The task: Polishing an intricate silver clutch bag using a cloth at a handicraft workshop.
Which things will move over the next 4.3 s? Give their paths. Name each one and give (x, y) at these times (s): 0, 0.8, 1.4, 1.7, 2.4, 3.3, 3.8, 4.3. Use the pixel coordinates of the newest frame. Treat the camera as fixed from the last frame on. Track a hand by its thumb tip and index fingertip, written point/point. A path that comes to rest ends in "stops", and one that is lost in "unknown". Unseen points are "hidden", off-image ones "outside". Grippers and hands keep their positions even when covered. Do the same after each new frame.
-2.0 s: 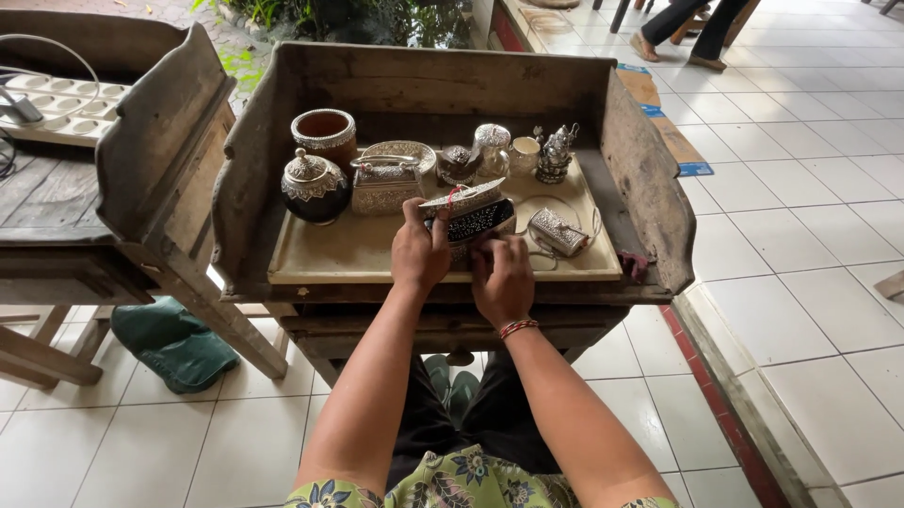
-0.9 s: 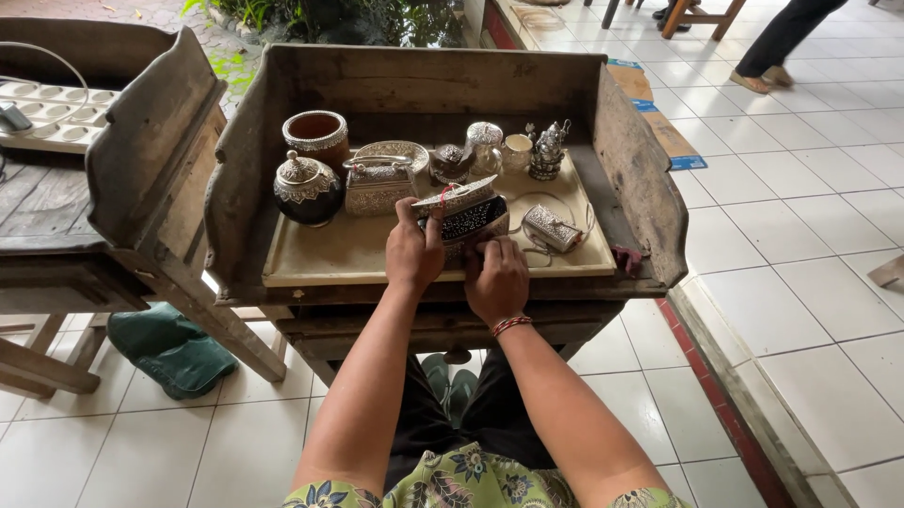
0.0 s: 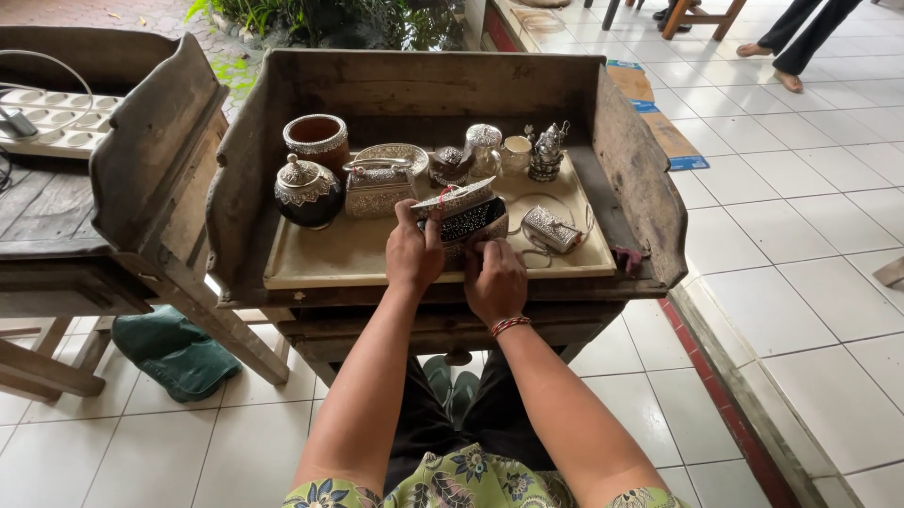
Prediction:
maroon polishing cloth: (473, 246) (474, 247) (474, 246) (475, 244) (451, 210) (494, 214) (467, 228) (476, 209)
right hand: (464, 250)/(477, 252) (467, 253)/(477, 254) (466, 251)/(477, 255) (474, 251)/(479, 250) (446, 242)/(455, 208) (472, 259)/(482, 221) (451, 269)/(475, 219) (466, 231)/(484, 206)

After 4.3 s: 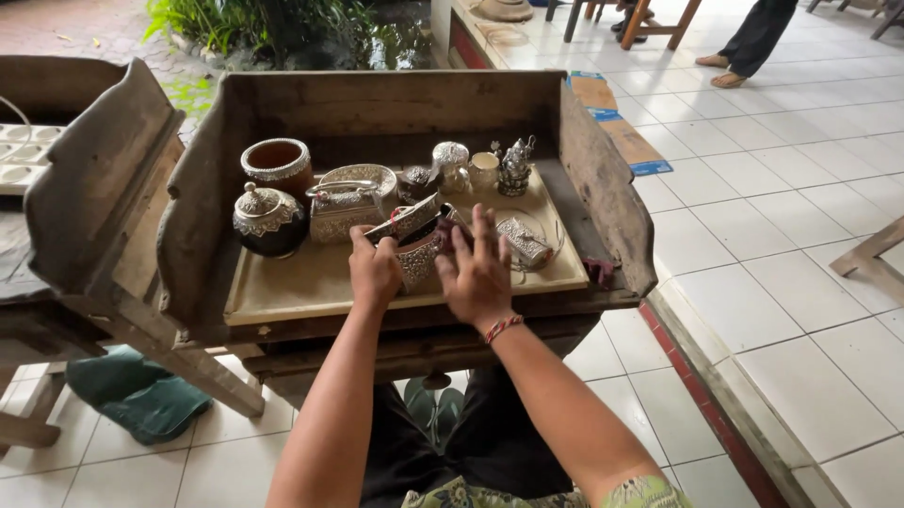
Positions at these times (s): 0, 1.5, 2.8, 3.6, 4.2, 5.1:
left hand: (392, 243)/(379, 233) (438, 276)/(408, 229) (430, 284)/(399, 212) (431, 279)/(438, 237) (430, 275)/(432, 239) (429, 277)/(409, 226)
right hand: (436, 257)/(453, 229) (444, 278)/(450, 228) (445, 282)/(447, 227) (446, 286)/(449, 230) (447, 276)/(440, 229) (428, 255)/(434, 223)

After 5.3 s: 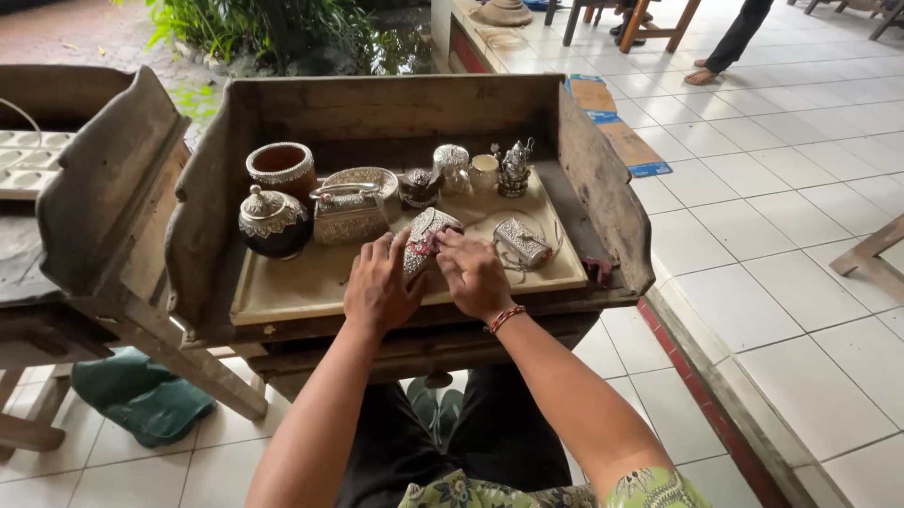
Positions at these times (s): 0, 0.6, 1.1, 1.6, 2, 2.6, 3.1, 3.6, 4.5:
left hand: (429, 279)/(406, 227) (426, 281)/(393, 238) (427, 276)/(395, 238) (426, 281)/(397, 235) (427, 282)/(396, 235) (431, 287)/(399, 237) (430, 287)/(400, 239) (431, 286)/(403, 241) (435, 254)/(421, 238)
right hand: (435, 257)/(433, 247) (430, 253)/(427, 235) (420, 257)/(429, 211) (419, 255)/(422, 224) (427, 263)/(430, 240) (426, 247)/(436, 219) (427, 255)/(430, 227) (427, 260)/(427, 232) (452, 250)/(436, 234)

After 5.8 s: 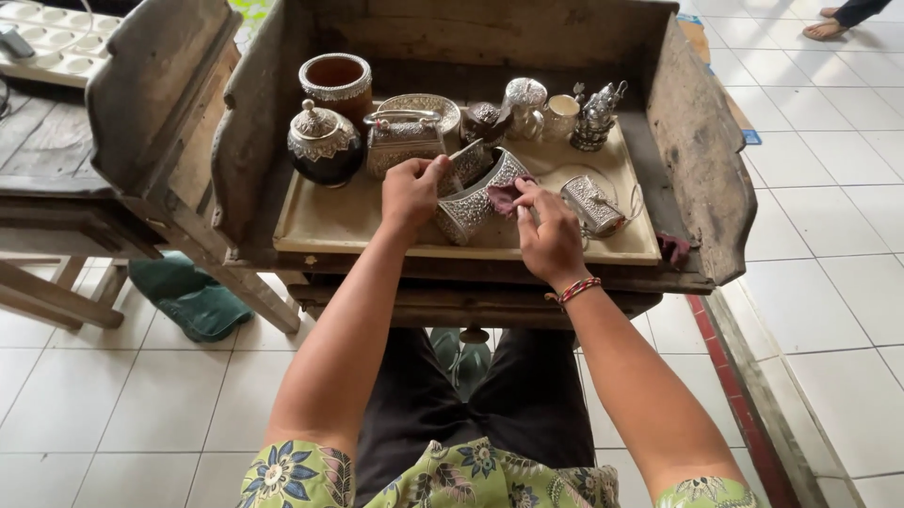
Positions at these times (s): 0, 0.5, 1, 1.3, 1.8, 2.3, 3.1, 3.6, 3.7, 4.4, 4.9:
ornate silver clutch bag with flap: (477, 192) (490, 200) (485, 205) (487, 204) (488, 204) (483, 209) (482, 209) (484, 210) stops
maroon polishing cloth: (506, 196) (525, 207) (531, 216) (514, 214) (500, 214) (512, 198) (499, 207) (508, 192) (492, 211) (502, 214) (515, 184)
left hand: (446, 159)/(443, 168) (456, 158)/(446, 171) (469, 211)/(455, 184) (477, 244)/(460, 186) (490, 236)/(466, 188) (498, 239)/(465, 190) (490, 241)/(470, 195) (493, 244)/(463, 187) (496, 246)/(464, 185) (493, 248)/(465, 198) (494, 247)/(467, 200)
right hand: (520, 206)/(516, 208) (544, 206)/(537, 206) (549, 215)/(542, 215) (490, 243)/(495, 219) (482, 247)/(484, 213) (509, 215)/(516, 188) (484, 248)/(490, 213) (499, 235)/(511, 198) (487, 260)/(492, 212) (495, 254)/(512, 207) (499, 231)/(519, 194)

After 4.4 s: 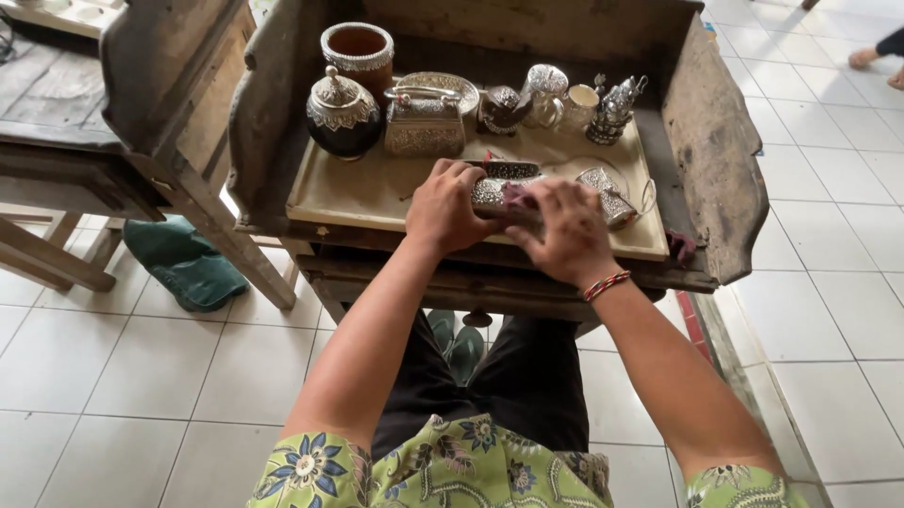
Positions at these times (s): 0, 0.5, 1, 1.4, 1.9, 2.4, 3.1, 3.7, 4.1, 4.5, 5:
maroon polishing cloth: (518, 196) (534, 166) (540, 180) (595, 161) (596, 167) (689, 117) (524, 202) (531, 181) (536, 163) (547, 167) (523, 178)
right hand: (508, 236)/(528, 190) (515, 213)/(537, 177) (545, 188)/(544, 167) (602, 164)/(596, 150) (600, 151)/(595, 160) (707, 96)/(709, 101) (504, 224)/(516, 189) (501, 205)/(514, 174) (487, 225)/(507, 184) (502, 217)/(517, 175) (508, 211)/(513, 177)

